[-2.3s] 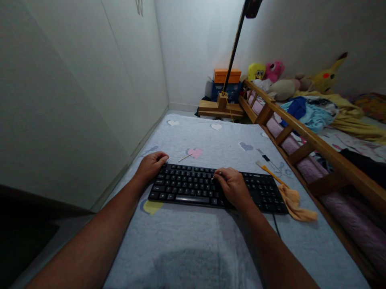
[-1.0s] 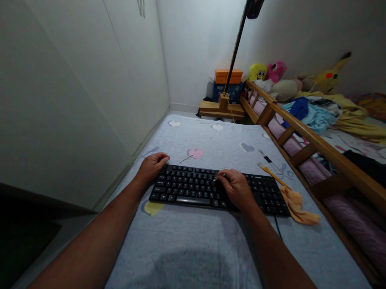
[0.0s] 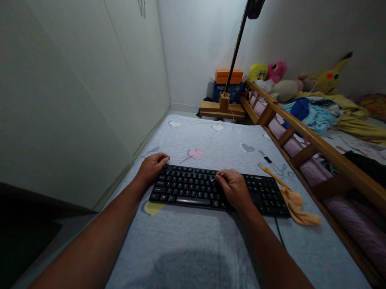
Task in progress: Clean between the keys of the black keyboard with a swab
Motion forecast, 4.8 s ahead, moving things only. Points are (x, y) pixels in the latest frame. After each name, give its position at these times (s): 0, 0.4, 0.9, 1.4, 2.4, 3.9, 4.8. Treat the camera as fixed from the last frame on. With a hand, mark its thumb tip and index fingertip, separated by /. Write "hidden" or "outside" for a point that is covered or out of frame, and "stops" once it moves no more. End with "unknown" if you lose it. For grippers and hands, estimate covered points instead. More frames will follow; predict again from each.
cotton swab: (216, 178) (218, 180) (219, 178) (218, 180) (219, 185) (220, 181) (213, 181)
right hand: (218, 176)/(215, 180) (221, 177)/(217, 181) (220, 179)/(215, 181) (222, 179)/(217, 181) (221, 183)/(216, 185) (223, 180)/(218, 182) (218, 180)/(212, 182)

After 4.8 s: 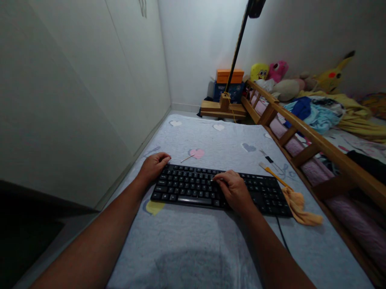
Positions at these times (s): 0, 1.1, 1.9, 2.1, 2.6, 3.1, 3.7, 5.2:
right hand: (219, 179)/(213, 181) (216, 178)/(210, 179) (216, 178)/(210, 180) (219, 178)/(213, 180) (218, 182)/(212, 184) (218, 180)/(212, 181) (214, 178)/(208, 179) (211, 185)/(209, 188)

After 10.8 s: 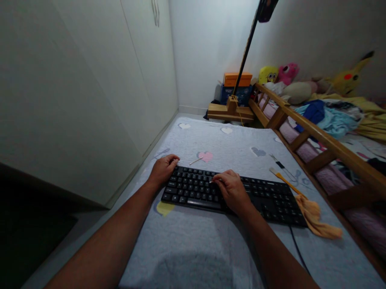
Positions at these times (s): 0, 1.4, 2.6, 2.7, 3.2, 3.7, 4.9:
cotton swab: (213, 181) (216, 182) (219, 187) (219, 187) (215, 186) (218, 187) (214, 185)
right hand: (216, 180)/(212, 182) (217, 181)/(215, 184) (220, 186)/(218, 189) (220, 186)/(218, 190) (215, 186)/(212, 189) (221, 184)/(218, 189) (215, 185)/(211, 189)

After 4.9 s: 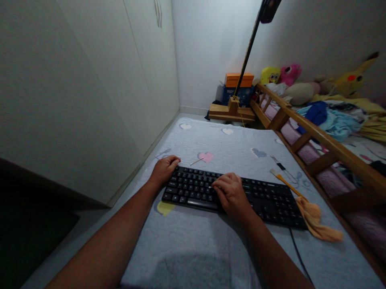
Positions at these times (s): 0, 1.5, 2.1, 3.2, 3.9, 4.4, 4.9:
cotton swab: (215, 186) (211, 181) (215, 182) (211, 181) (208, 181) (209, 181) (207, 187)

